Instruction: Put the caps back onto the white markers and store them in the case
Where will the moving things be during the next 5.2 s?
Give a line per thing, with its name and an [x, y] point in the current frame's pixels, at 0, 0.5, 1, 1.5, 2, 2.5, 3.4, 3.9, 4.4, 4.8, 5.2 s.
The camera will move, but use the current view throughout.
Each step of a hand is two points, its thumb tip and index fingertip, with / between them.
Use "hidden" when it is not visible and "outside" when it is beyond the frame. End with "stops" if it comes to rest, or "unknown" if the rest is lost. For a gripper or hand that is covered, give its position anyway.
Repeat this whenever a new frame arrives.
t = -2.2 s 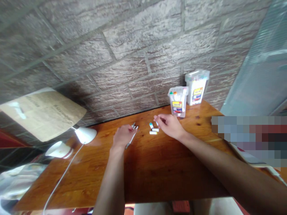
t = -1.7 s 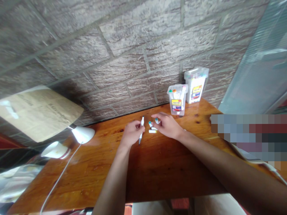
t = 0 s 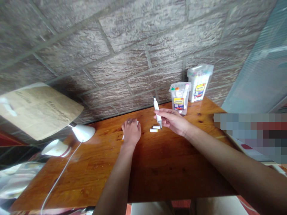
white marker with teal tips: [157, 112] [164, 107] [169, 106] [167, 109] [178, 101] [176, 100] [160, 114] [164, 121] [166, 121] [166, 119] [165, 119]
white cap with teal end: [137, 122] [147, 118] [150, 118] [151, 118] [152, 119] [152, 118] hidden hidden hidden hidden hidden
left hand: [138, 123]/[139, 121] [149, 120]/[149, 117] [153, 120]/[153, 116] [154, 120]/[156, 115] [155, 120]/[155, 117] [155, 120]/[155, 117] [164, 127]/[163, 127] [168, 132]/[166, 130] [167, 131]/[167, 131] [167, 132]/[164, 136] [165, 133]/[163, 139]
right hand: [155, 112]/[155, 115] [158, 108]/[162, 111] [159, 105]/[160, 109] [156, 110]/[157, 112] [166, 98]/[166, 102] [166, 98]/[167, 105] [152, 118]/[162, 123] [152, 119]/[164, 127] [153, 115]/[162, 127] [154, 111]/[164, 127] [152, 113]/[163, 126]

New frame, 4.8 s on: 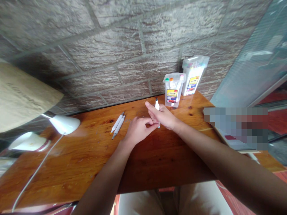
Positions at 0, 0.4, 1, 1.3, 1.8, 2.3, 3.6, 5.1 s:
white marker with teal tips: [157, 111] [156, 110] [157, 107] [144, 103] [134, 104] [146, 109] [145, 111] [160, 111]
white cap with teal end: hidden hidden hidden hidden [151, 109] [158, 94] [153, 100] [164, 101]
left hand: [158, 125]/[154, 129] [156, 125]/[153, 131] [157, 121]/[153, 122] [148, 113]/[149, 115] [137, 109]/[139, 108] [144, 109]/[143, 118] [147, 111]/[145, 116] [160, 121]/[156, 128]
right hand: [146, 102]/[155, 119] [143, 104]/[154, 118] [147, 101]/[152, 111] [146, 104]/[145, 106] [150, 111]/[145, 109] [160, 87]/[162, 89] [151, 97]/[154, 96] [165, 90]/[155, 97]

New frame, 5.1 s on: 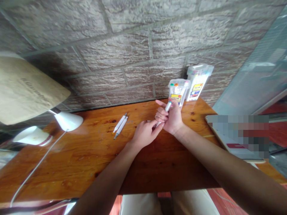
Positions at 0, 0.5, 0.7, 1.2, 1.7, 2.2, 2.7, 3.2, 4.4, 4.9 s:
white marker with teal tips: [163, 115] [165, 114] [164, 110] [168, 109] [167, 110] [168, 112] [165, 107] [160, 103] [149, 107] [141, 123]
white cap with teal end: hidden hidden hidden hidden [161, 125] [161, 125] [158, 120] [154, 115] [134, 110] [130, 109]
white cap with teal end: [168, 106] [171, 105] [169, 101] [172, 99] [171, 99] [174, 100] [169, 98] [165, 91] [162, 105] [149, 138]
left hand: [163, 125]/[158, 132] [164, 125]/[159, 133] [160, 122]/[158, 130] [164, 124]/[157, 133] [165, 128]/[157, 134] [166, 128]/[156, 133] [160, 122]/[156, 129] [153, 117]/[154, 121] [134, 103]/[135, 112] [132, 103]/[135, 112]
right hand: [170, 96]/[159, 102] [172, 92]/[165, 102] [176, 90]/[161, 103] [180, 89]/[164, 102] [179, 88]/[164, 104] [181, 87]/[166, 106] [174, 88]/[160, 103] [151, 106]/[155, 114] [160, 97]/[157, 103] [137, 130]/[139, 132]

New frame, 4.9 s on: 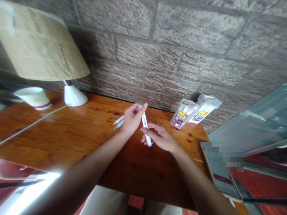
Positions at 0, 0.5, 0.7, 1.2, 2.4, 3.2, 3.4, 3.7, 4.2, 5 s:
white marker with teal tips: [145, 125] [202, 106] [217, 105] [190, 112] stops
white cap with teal end: [142, 109] [181, 106] [194, 103] hidden hidden hidden hidden hidden hidden hidden
white cap with teal end: [149, 142] [225, 104] [240, 107] [193, 106] stops
white marker with black tips: [119, 125] [119, 125] [119, 125] [119, 125] [154, 125] [158, 127] [159, 127] [159, 127] [160, 128] [162, 129]
white cap with black end: [151, 128] [151, 128] [151, 128] [151, 128] [151, 129] [174, 110] [174, 110] [174, 111] [175, 110] [173, 113]
left hand: [147, 105]/[144, 113] [151, 109]/[153, 114] [153, 111]/[154, 115] [155, 116]/[155, 120] [154, 118]/[154, 114] [159, 126]/[158, 120] [160, 126]/[159, 120] [159, 126]/[160, 119] [160, 126]/[161, 120] [161, 132]/[161, 124]
right hand: [142, 131]/[141, 133] [199, 104]/[196, 107] [211, 104]/[208, 104] [205, 106]/[206, 101] [152, 130]/[149, 131] [173, 112]/[171, 105] [174, 111]/[171, 105] [174, 110]/[171, 106] [176, 110]/[173, 107] [175, 112]/[170, 108]

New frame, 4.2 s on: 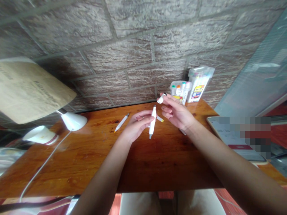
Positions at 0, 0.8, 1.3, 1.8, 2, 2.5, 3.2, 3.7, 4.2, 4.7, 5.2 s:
white marker with black tips: [152, 122] [153, 123] [150, 117] [150, 120] [149, 118] [151, 119] [162, 105] [168, 106] [164, 110] [169, 108] [165, 112]
white cap with black end: [161, 99] [162, 102] [158, 105] [152, 109] [152, 110] [152, 111] [147, 113] [145, 112] stops
left hand: [155, 119]/[155, 113] [157, 124]/[156, 116] [149, 112]/[150, 109] [150, 113]/[152, 110] [148, 111]/[150, 108] [148, 109]/[151, 110] [146, 110]/[143, 111] [144, 108]/[143, 110] stops
right hand: [164, 98]/[162, 95] [164, 99]/[159, 98] [159, 102]/[163, 106] [152, 109]/[153, 110] [151, 110]/[152, 108] [149, 118]/[147, 108] [168, 92]/[162, 99] [156, 104]/[157, 102] [151, 111]/[150, 110] [156, 107]/[155, 106] [155, 109]/[153, 108]

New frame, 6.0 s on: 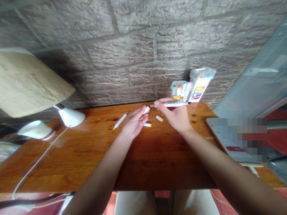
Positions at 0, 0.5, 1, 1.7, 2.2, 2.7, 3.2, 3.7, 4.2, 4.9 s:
left hand: [147, 107]/[146, 109] [148, 107]/[148, 111] [147, 106]/[147, 111] [147, 106]/[146, 112] [147, 107]/[147, 110] [144, 104]/[144, 114] [146, 104]/[144, 115] stops
right hand: [156, 104]/[156, 103] [158, 102]/[158, 102] [156, 103]/[157, 103] [161, 97]/[160, 103] [159, 100]/[160, 100] [161, 97]/[160, 104] [163, 95]/[161, 105] [162, 97]/[161, 107] [162, 97]/[158, 106] [162, 97]/[158, 105]

